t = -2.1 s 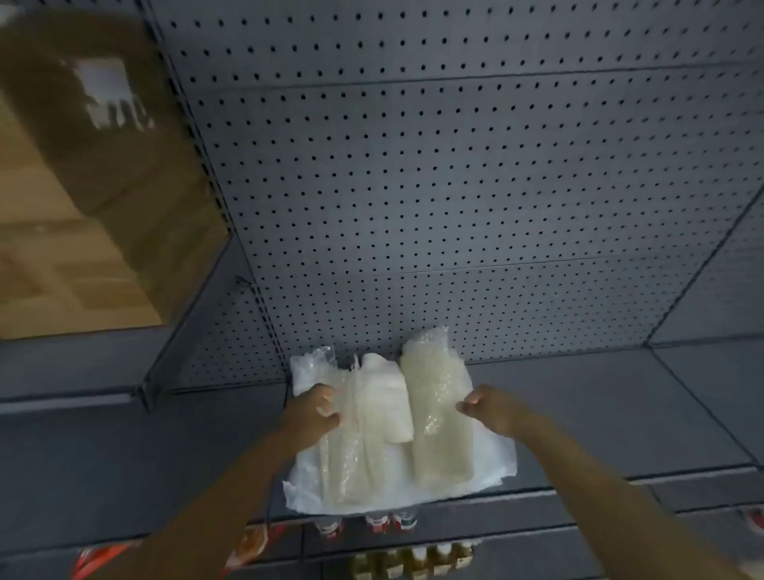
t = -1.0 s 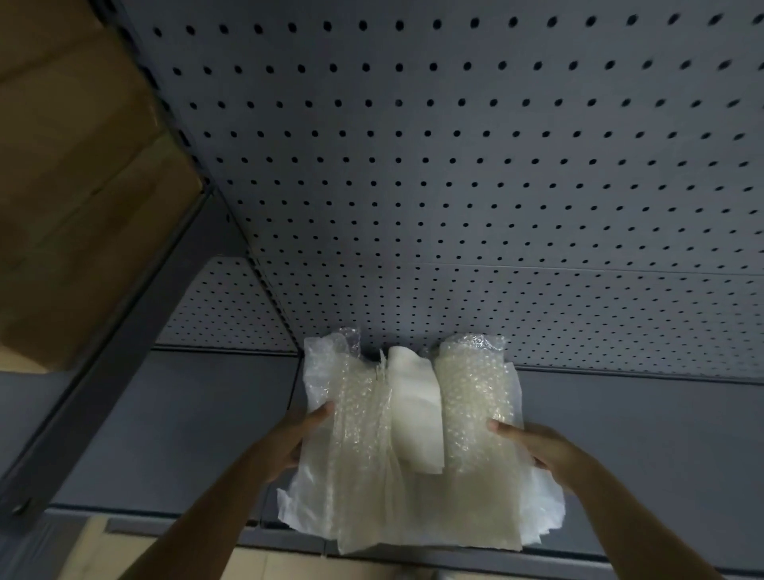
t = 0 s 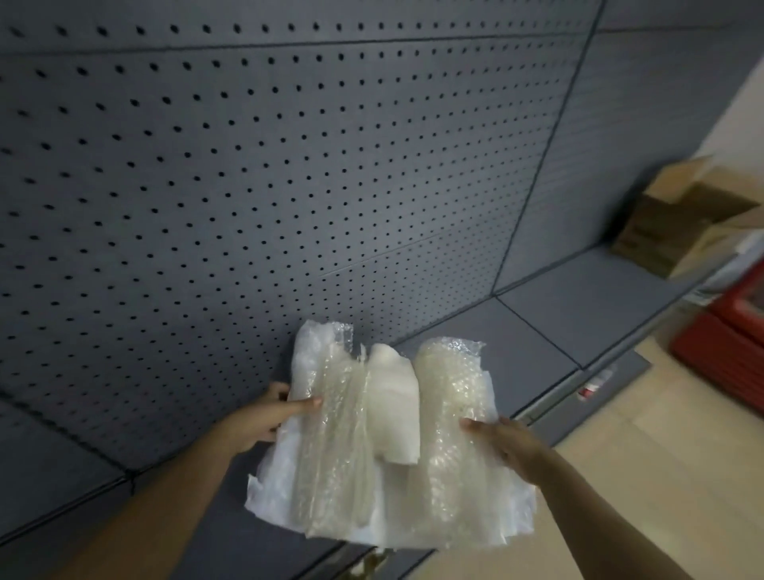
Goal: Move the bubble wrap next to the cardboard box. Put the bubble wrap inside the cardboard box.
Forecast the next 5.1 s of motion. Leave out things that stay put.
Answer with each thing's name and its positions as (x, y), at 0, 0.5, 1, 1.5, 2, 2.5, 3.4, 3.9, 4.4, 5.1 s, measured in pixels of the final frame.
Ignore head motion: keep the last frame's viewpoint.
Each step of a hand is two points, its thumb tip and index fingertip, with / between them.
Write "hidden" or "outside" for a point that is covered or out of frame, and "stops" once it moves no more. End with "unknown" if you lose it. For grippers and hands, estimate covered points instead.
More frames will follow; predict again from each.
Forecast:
folded yellowish bubble wrap: (454, 437) outside outside outside outside outside (664, 264) (652, 260) (643, 265) (667, 239)
pleated yellowish bubble wrap: (337, 442) (532, 489) (663, 561) (677, 476) (703, 401) (689, 343) (602, 305) (591, 304) (597, 301) (617, 282)
clear bubble wrap piece: (314, 365) (563, 399) (720, 466) (725, 394) (750, 328) (714, 280) (576, 261) (562, 263) stops
white folded foam wrap: (393, 404) (642, 515) outside outside outside outside (630, 263) (616, 260) stops
large white bubble wrap sheet: (392, 484) outside outside (724, 568) (744, 467) (735, 387) (649, 306) (637, 301) (639, 301) (644, 289)
left hand: (328, 399)/(304, 392) (562, 445)/(527, 409) (739, 532)/(667, 464) (749, 438)/(683, 403) outside/(709, 337) (742, 296)/(693, 297) (625, 263)/(596, 279) (619, 254)/(569, 278) (588, 263)/(569, 267) (671, 236)/(666, 243)
right hand: (460, 426)/(468, 429) outside outside outside outside outside (661, 257)/(654, 259) (640, 254)/(642, 247) (651, 259)/(653, 273) (692, 239)/(672, 247)

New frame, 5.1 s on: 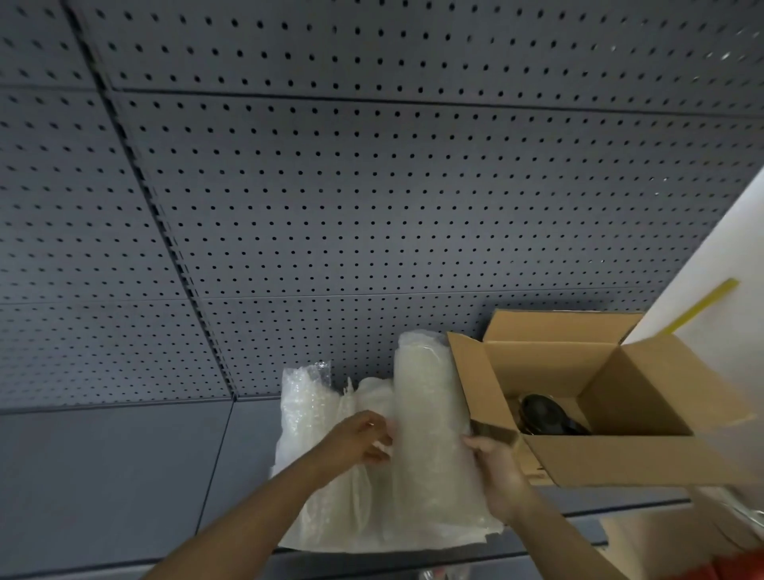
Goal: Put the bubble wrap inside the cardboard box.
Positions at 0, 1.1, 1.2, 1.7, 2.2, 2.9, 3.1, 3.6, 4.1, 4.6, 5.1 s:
folded yellowish bubble wrap: (429, 425) (442, 298) (485, 304) (600, 375) (596, 409) (616, 413) (616, 417) (611, 425) (589, 433) (574, 436) (568, 429)
left hand: (388, 424)/(392, 432) (410, 359)/(414, 330) (439, 367)/(439, 335) (626, 404)/(633, 384) (592, 405)/(589, 381) (600, 412)/(601, 390) (596, 410)/(601, 397) (589, 428)/(589, 408) (582, 426)/(585, 419) (548, 427)/(551, 422) (541, 390)/(539, 369)
right hand: (458, 444)/(440, 442) (476, 332)/(470, 304) (524, 333)/(516, 305) (653, 370)/(625, 354) (629, 391)/(593, 378) (558, 390)/(556, 403) (552, 393)/(549, 400) (562, 378)/(559, 385) (619, 427)/(595, 427) (608, 427)/(593, 429) (595, 395)/(567, 377)

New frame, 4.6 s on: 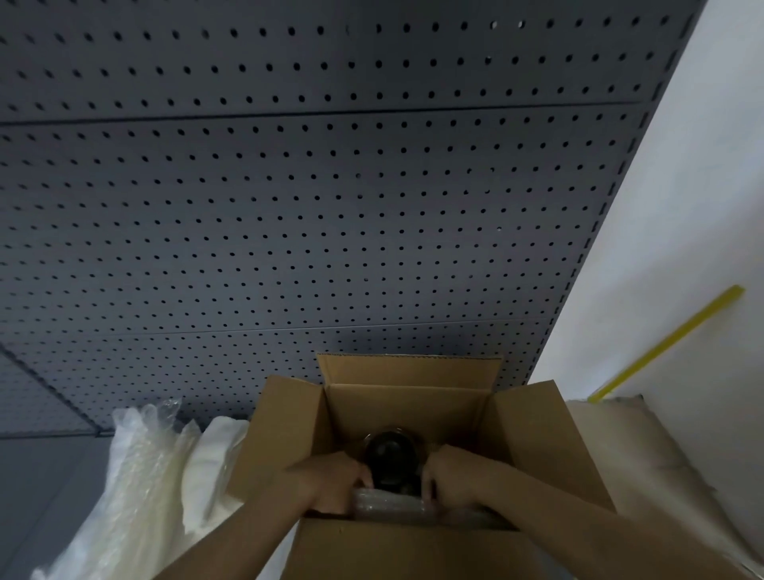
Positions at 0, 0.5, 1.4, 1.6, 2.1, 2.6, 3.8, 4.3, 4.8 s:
pleated yellowish bubble wrap: (146, 505) (146, 505) (146, 505) (146, 505) (121, 527) (125, 506) (355, 460) (389, 413) (391, 399)
left hand: (355, 502)/(376, 490) (343, 457)/(360, 426) (15, 497)/(57, 455) outside/(36, 472) outside/(13, 470) outside/(3, 506) (190, 469)/(214, 449) (289, 430)/(297, 435) (362, 469)/(367, 454)
right hand: (436, 504)/(427, 502) (396, 469)/(387, 439) (124, 477)/(158, 451) (119, 495)/(148, 479) (83, 511)/(159, 485) (90, 547)/(145, 489) (378, 529)/(383, 435) (445, 437)/(424, 389) (427, 408)/(413, 374)

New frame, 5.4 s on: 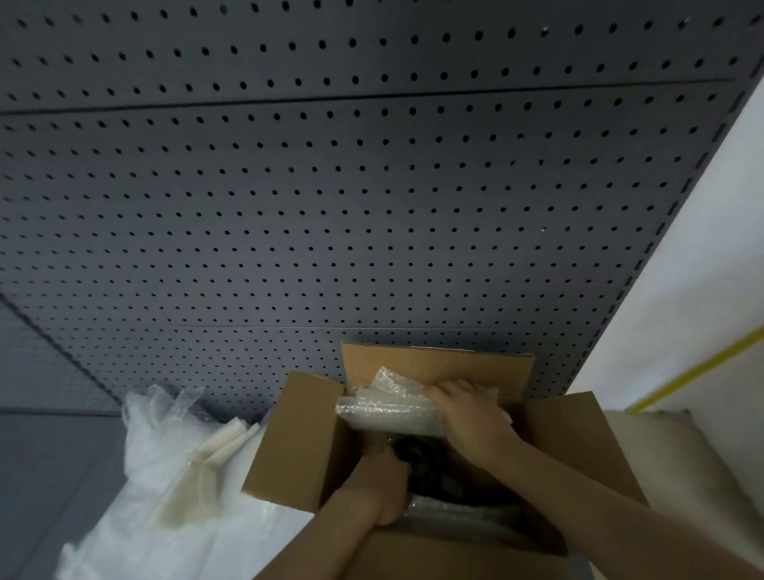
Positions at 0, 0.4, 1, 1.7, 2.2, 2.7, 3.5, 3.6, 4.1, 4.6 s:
pleated yellowish bubble wrap: (400, 409) (395, 426) (418, 424) (428, 428) (396, 437) stops
clear bubble wrap piece: (161, 433) (161, 433) (161, 433) (161, 433) (161, 433) (161, 433) (161, 433) (161, 433) (149, 443) (85, 426)
left hand: (406, 484)/(405, 472) (401, 502)/(399, 499) (421, 443)/(410, 413) (429, 444)/(417, 431) (340, 416)/(335, 406) (46, 482)/(72, 445) (0, 468)/(24, 451) (4, 457)/(29, 443) (22, 445)/(48, 432) (32, 426)/(30, 441)
right hand: (451, 409)/(422, 377) (438, 425)/(421, 412) (434, 425)/(440, 430) (444, 427)/(456, 427) (405, 417)/(413, 435) (153, 436)/(164, 429) (143, 448)/(120, 452) (139, 442)/(120, 447) (123, 442)/(164, 421) (75, 431)/(79, 424)

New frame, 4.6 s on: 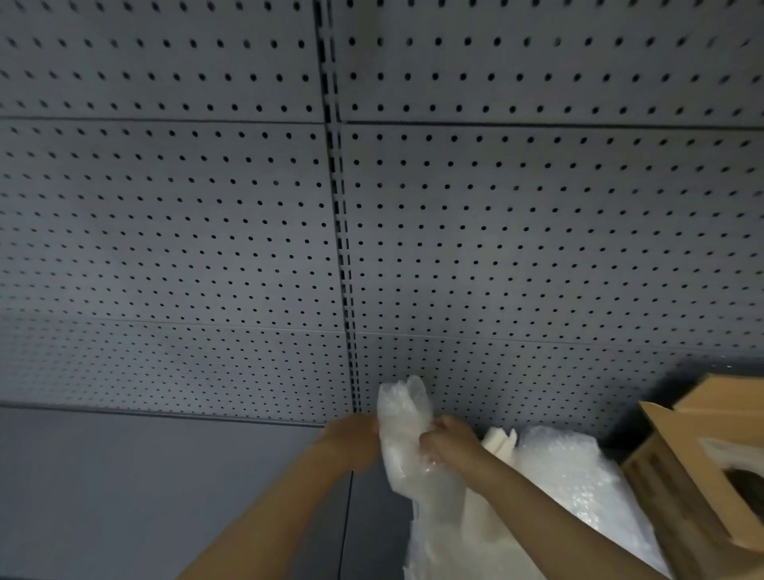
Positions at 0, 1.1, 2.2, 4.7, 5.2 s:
clear bubble wrap piece: (409, 440) (413, 433) outside (725, 496) (723, 504)
left hand: (373, 439)/(375, 455) (402, 421)/(410, 410) outside (736, 478)/(708, 480) unknown
right hand: (420, 446)/(421, 438) (442, 461)/(437, 442) outside (721, 458)/(739, 478) (732, 494)/(732, 501)

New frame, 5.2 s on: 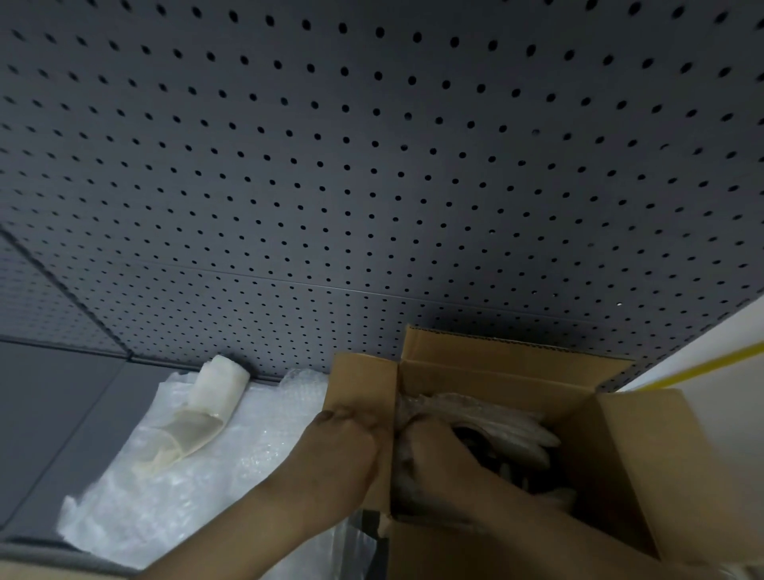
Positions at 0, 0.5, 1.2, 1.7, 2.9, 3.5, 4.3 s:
clear bubble wrap piece: (408, 460) (409, 461) hidden hidden hidden hidden (447, 429)
white folded foam wrap: (201, 410) (201, 410) (183, 414) (171, 417) (343, 454) (582, 485) (556, 460)
right hand: (407, 452)/(402, 459) (421, 436)/(420, 427) (227, 429)/(237, 413) (186, 420)/(209, 424) (343, 480)/(344, 448) (582, 509)/(606, 462) (565, 473)/(578, 454)

